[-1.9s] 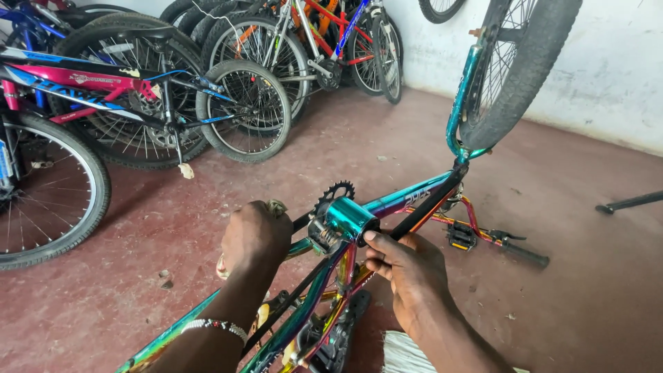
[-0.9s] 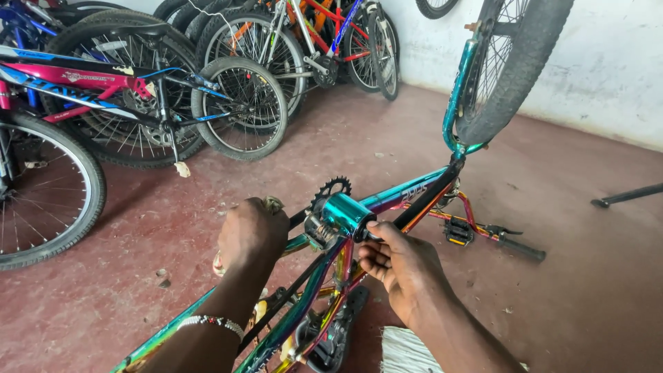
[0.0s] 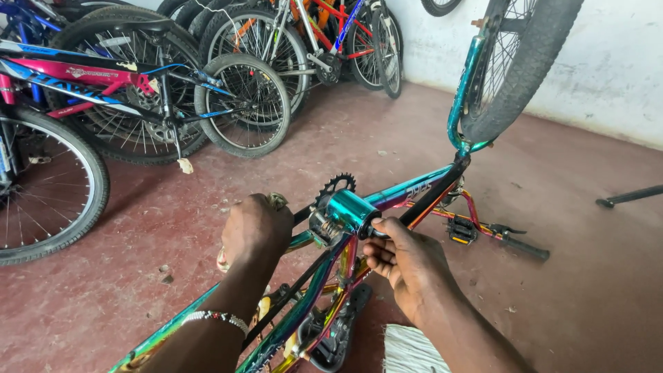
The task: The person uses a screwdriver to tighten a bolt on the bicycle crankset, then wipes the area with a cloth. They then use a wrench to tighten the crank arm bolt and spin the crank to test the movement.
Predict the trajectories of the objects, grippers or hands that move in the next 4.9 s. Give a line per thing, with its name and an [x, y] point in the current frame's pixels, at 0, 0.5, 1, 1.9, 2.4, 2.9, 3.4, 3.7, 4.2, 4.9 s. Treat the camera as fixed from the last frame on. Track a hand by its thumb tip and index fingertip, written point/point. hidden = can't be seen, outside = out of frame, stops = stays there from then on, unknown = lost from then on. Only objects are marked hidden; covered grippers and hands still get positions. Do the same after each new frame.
right hand: [381, 225]/[378, 230] [386, 227]/[390, 234] [388, 223]/[379, 231] [378, 218]/[376, 224] [384, 224]/[381, 239] [382, 218]/[378, 223] [383, 219]/[380, 228] [382, 221]/[379, 226] [371, 235]/[380, 233] [378, 222]/[374, 231]

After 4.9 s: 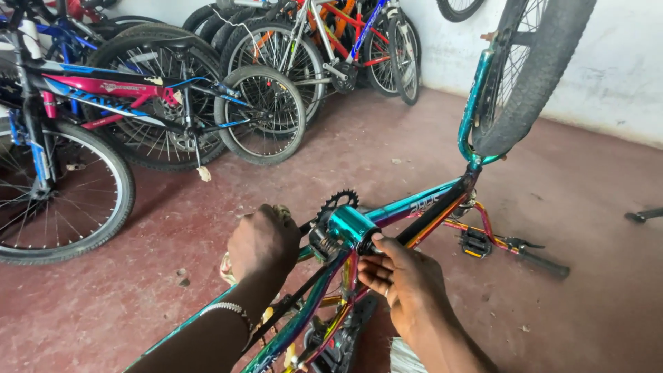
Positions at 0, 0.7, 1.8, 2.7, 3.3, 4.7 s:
right hand: [380, 240]/[376, 248] [373, 259]/[383, 262] [372, 263]/[381, 238] [380, 286]/[395, 239] [374, 281]/[392, 233] [378, 259]/[389, 239]

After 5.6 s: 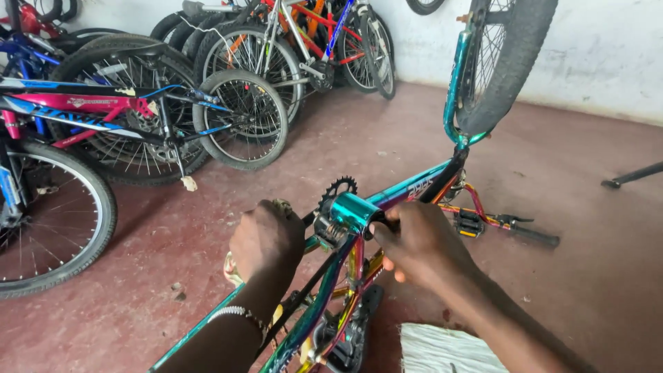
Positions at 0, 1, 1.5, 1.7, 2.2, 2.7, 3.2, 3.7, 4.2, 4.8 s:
right hand: [379, 234]/[386, 228] [375, 246]/[391, 220] [373, 244]/[388, 225] [380, 241]/[385, 223] [378, 244]/[392, 224] [386, 243]/[393, 230] [388, 246]/[390, 226] [377, 233]/[385, 231] [380, 239]/[390, 226] [377, 241]/[388, 237]

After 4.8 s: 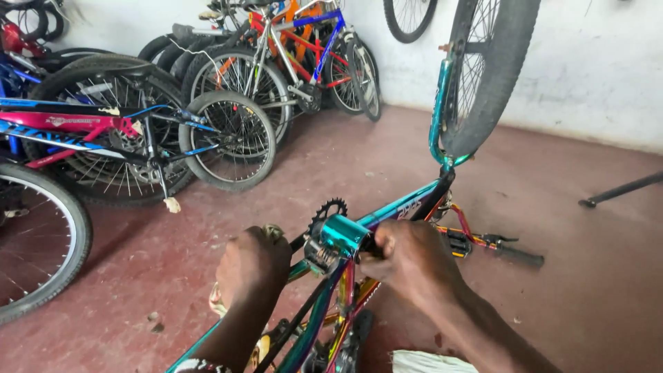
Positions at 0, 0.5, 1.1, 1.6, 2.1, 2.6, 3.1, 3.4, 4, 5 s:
black bicycle crank with chainring: [326, 213] [367, 253] [324, 215] [327, 213] [325, 209] [378, 273] [378, 273] [378, 273] [378, 273] [321, 265]
stained off-white cloth: [272, 233] [397, 200] [358, 224] [358, 303] [400, 281] outside outside stops
silver adjustable wrench: hidden hidden hidden hidden hidden outside outside outside outside [318, 302]
black crank lock nut: [365, 247] hidden hidden [370, 262] [370, 262] [370, 262] [370, 262] [370, 262] [370, 262] hidden
left hand: [273, 238]/[267, 254] [394, 185]/[372, 158] [304, 236]/[294, 254] [304, 226]/[291, 259] [301, 250]/[296, 232] outside outside outside [346, 317]/[346, 330] [273, 297]/[259, 339]
right hand: [367, 261]/[379, 256] [390, 207]/[381, 199] [373, 235]/[368, 216] [365, 323]/[372, 312] [396, 240]/[396, 261] outside outside outside outside outside

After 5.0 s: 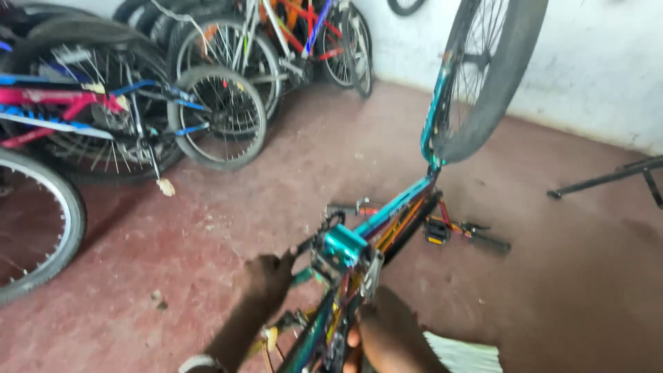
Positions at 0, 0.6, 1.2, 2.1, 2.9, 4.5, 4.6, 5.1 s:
black bicycle crank with chainring: [328, 228] [329, 194] [335, 188] [329, 188] [334, 184] [336, 192] [331, 189] [350, 205]
silver adjustable wrench: [369, 284] [363, 240] [379, 233] [367, 233] [371, 219] hidden hidden hidden
left hand: [292, 253]/[281, 284] [297, 214]/[287, 248] [302, 211]/[290, 243] [296, 216]/[284, 249] [300, 211]/[288, 248] [304, 221]/[293, 230] [297, 231]/[298, 216] [309, 218]/[273, 193]
right hand: [368, 312]/[357, 316] [338, 290]/[349, 275] [392, 238]/[388, 245] [355, 277]/[361, 285] [340, 278]/[351, 291] unknown

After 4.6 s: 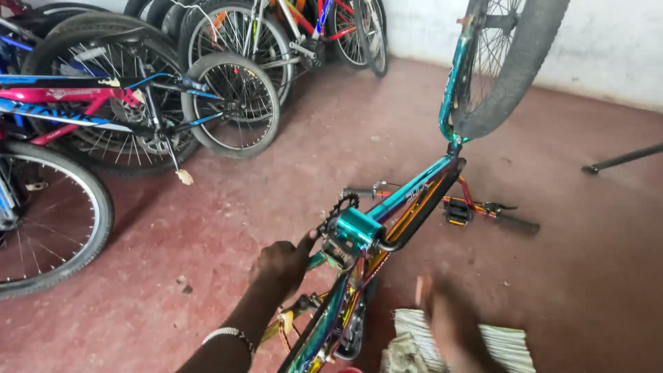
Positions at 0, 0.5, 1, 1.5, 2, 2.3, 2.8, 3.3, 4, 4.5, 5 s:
black bicycle crank with chainring: [340, 209] [361, 246] [382, 230] [370, 232] [359, 236] [367, 252] [363, 252] [365, 261] [355, 270] [355, 270] [342, 241]
left hand: [309, 252]/[310, 236] [319, 240]/[282, 214] [300, 305]/[287, 262] [304, 267]/[274, 305] [305, 267]/[275, 306] [305, 267]/[274, 310] [305, 268]/[273, 313] [305, 266]/[278, 309] [294, 255]/[288, 288] [322, 215]/[290, 199] [286, 185]/[310, 218]
right hand: [430, 306]/[433, 285] [408, 220]/[403, 216] [399, 263]/[380, 283] [406, 258]/[384, 279] [401, 265]/[381, 278] [406, 264]/[382, 281] [407, 263]/[382, 282] [409, 262]/[385, 281] [439, 345]/[445, 359] unknown

